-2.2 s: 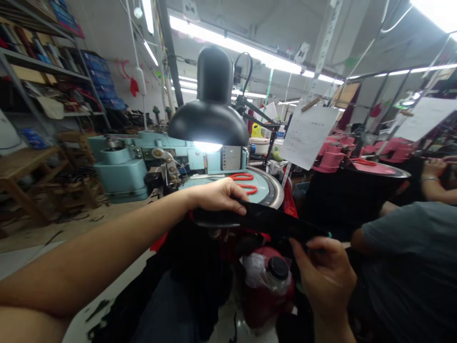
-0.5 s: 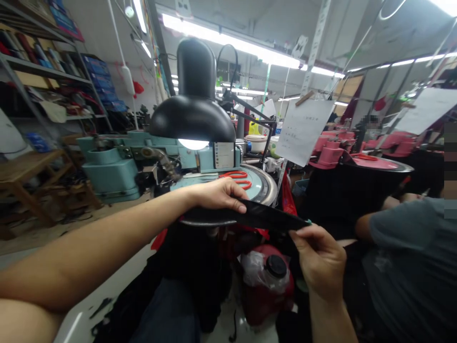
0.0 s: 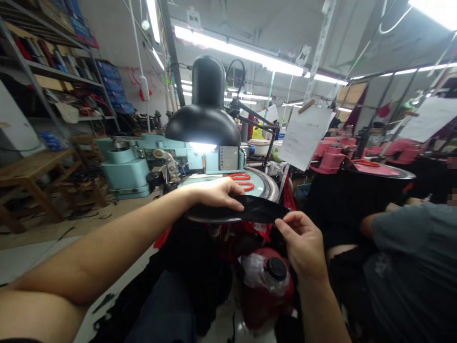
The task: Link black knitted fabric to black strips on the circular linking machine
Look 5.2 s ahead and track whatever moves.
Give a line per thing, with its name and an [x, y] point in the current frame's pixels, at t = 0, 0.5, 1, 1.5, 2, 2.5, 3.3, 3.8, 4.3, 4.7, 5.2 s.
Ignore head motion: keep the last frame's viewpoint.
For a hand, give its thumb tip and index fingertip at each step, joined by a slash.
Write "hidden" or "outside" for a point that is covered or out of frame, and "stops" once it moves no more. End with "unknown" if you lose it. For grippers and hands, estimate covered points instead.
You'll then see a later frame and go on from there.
black knitted strip: [234, 212] [237, 212] [230, 212] [236, 211] [233, 212] [229, 212] [227, 211] [230, 212] [225, 210] [230, 211] [224, 211]
left hand: [243, 210]/[245, 210] [244, 210]/[250, 210] [249, 208]/[246, 207] [250, 208]/[253, 208] [252, 210]/[253, 211] [242, 214]/[244, 213] [241, 207]/[244, 209] [255, 215]/[252, 213] [248, 208]/[249, 208] [253, 213]/[250, 211] [249, 208]/[250, 208]
right hand: [277, 220]/[282, 224] [282, 226]/[290, 228] [273, 213]/[274, 215] [284, 226]/[286, 227] [280, 230]/[279, 228] [277, 211]/[282, 205] [275, 213]/[275, 211] [291, 227]/[295, 225] [274, 212]/[275, 210] [289, 223]/[293, 222] [267, 208]/[268, 210]

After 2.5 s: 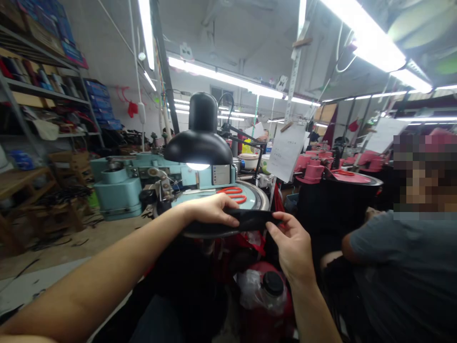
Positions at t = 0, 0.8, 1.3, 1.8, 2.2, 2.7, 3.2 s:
left hand: [238, 227]/[240, 226] [236, 221]/[239, 222] [250, 228]/[247, 226] [242, 221]/[244, 221] [248, 225]/[245, 224] [244, 221]/[244, 221] [247, 217]/[247, 217]
right hand: [270, 222]/[274, 216] [268, 224]/[268, 223] [283, 237]/[287, 234] [267, 224]/[268, 221] [281, 233]/[285, 232] [260, 220]/[261, 222] [267, 222]/[269, 218]

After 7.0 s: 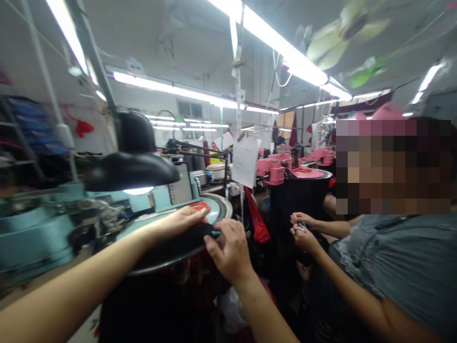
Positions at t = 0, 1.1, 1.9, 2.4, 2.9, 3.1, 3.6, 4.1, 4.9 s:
left hand: [213, 210]/[209, 228] [209, 243]/[199, 239] [209, 238]/[205, 241] [210, 238]/[206, 240] [215, 236]/[215, 236] [215, 234]/[214, 235] [214, 231]/[213, 233] [213, 232]/[212, 234] [224, 224]/[220, 228]
right hand: [209, 235]/[211, 231] [225, 222]/[222, 223] [231, 236]/[231, 235] [226, 231]/[224, 228] [234, 238]/[235, 233] [231, 234]/[231, 229] [229, 233]/[229, 229] [232, 236]/[231, 231] [214, 241]/[214, 250]

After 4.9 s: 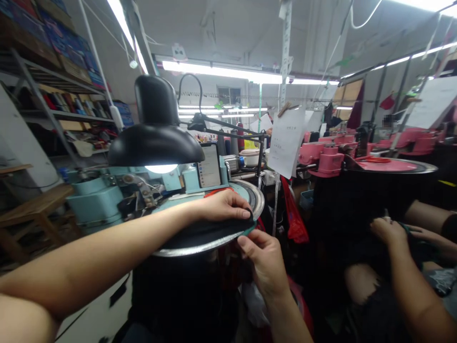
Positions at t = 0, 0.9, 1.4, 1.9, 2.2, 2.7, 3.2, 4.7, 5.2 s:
right hand: [239, 238]/[239, 247] [243, 235]/[240, 245] [246, 231]/[245, 237] [249, 229]/[248, 218] [241, 235]/[241, 239] [246, 234]/[245, 240] [249, 228]/[250, 238] [256, 219]/[252, 217] [251, 227]/[248, 231]

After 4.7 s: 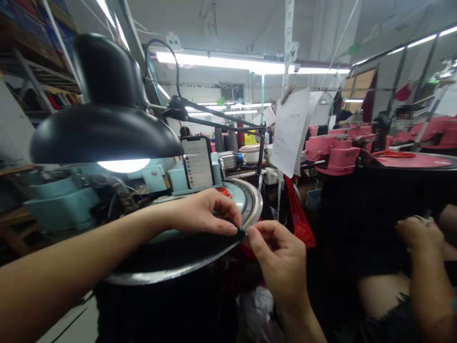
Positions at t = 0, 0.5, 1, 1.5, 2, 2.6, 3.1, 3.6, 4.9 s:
black knitted strip: [171, 253] [175, 251] [179, 249] stops
left hand: [241, 234]/[241, 229] [240, 228]/[239, 228] [248, 224]/[243, 223] [249, 224]/[244, 223] [247, 225]/[245, 225] [244, 230]/[239, 229] [250, 220]/[243, 224] stops
right hand: [249, 230]/[244, 227] [242, 240]/[239, 243] [239, 243]/[239, 248] [239, 243]/[239, 250] [243, 238]/[242, 242] [247, 233]/[246, 236] [243, 237]/[241, 243] [250, 232]/[247, 236] [251, 228]/[248, 231]

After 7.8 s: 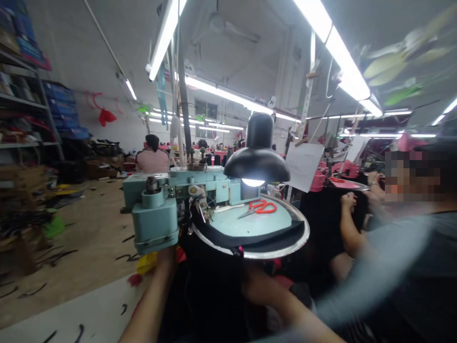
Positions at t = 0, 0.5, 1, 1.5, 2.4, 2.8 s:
black knitted fabric panel: hidden hidden [233, 318] [230, 308] [233, 327] [237, 337]

